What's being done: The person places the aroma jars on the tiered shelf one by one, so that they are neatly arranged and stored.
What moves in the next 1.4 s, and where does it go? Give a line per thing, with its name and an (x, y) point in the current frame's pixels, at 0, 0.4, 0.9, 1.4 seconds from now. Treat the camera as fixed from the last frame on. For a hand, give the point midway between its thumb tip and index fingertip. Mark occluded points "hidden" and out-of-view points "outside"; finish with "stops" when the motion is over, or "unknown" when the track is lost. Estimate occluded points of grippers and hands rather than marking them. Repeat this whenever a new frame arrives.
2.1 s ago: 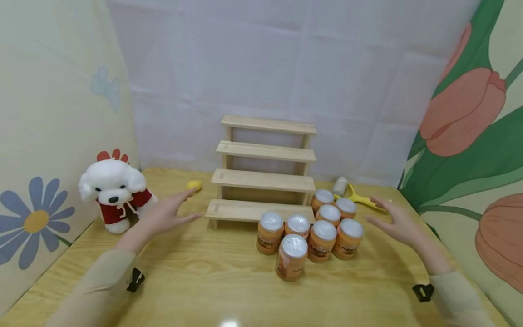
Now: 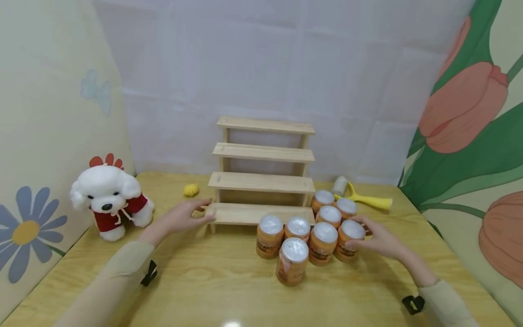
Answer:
orange aroma jar with silver lid: (349, 240) (358, 228) (353, 196) (336, 170)
right hand: (329, 231) (338, 218) (337, 187) (320, 160)

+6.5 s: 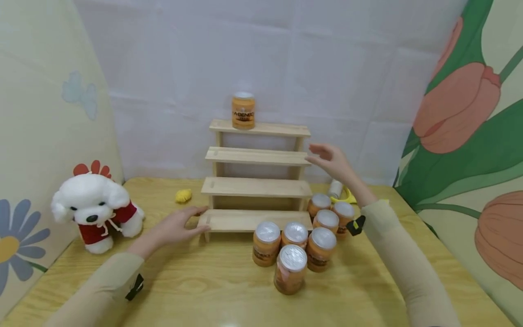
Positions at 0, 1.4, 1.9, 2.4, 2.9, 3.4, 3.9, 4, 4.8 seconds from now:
orange aroma jar with silver lid: (342, 218) (343, 220) (346, 222) (347, 223) (353, 216) (351, 195) (335, 162) (329, 154) (291, 121)
right hand: (291, 152) (323, 204) (330, 208) (328, 212) (336, 205) (334, 185) (319, 151) (314, 143) (278, 112)

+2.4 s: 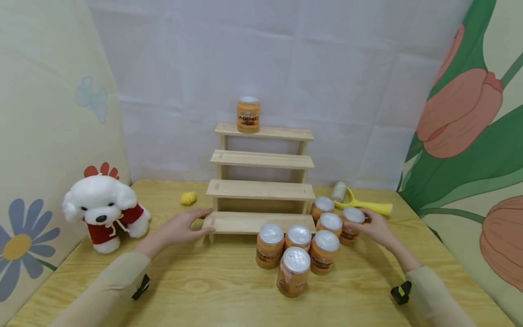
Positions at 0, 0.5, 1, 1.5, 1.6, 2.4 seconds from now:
orange aroma jar with silver lid: (351, 225) (357, 219) (355, 197) (338, 164) (333, 156) (295, 125)
right hand: (331, 216) (340, 208) (338, 188) (322, 154) (317, 147) (282, 116)

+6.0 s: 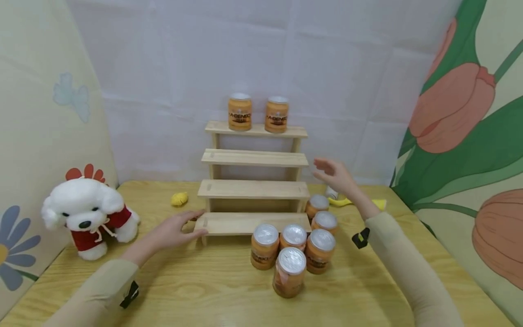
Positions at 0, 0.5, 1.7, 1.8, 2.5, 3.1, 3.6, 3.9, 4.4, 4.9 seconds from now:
orange aroma jar with silver lid: (317, 206) (317, 206) (338, 214) (340, 215) (342, 216) (343, 205) (332, 188) (316, 180) (287, 166) (266, 152)
right hand: (295, 165) (298, 191) (319, 202) (321, 202) (322, 208) (326, 197) (313, 177) (298, 168) (271, 153) (249, 138)

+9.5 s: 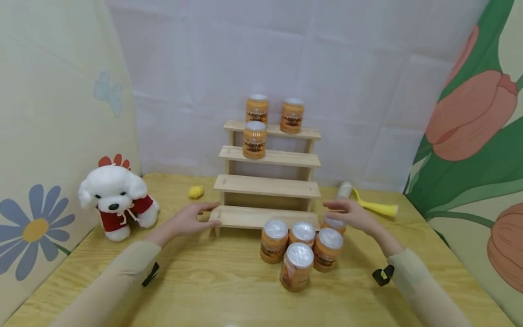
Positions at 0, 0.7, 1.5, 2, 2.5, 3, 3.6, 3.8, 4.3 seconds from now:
orange aroma jar with silver lid: (333, 224) (337, 222) (337, 221) (340, 220) (343, 202) (336, 180) (318, 157) (310, 153) (297, 147)
right hand: (307, 207) (315, 209) (319, 213) (321, 212) (327, 191) (319, 167) (300, 146) (292, 140) (280, 135)

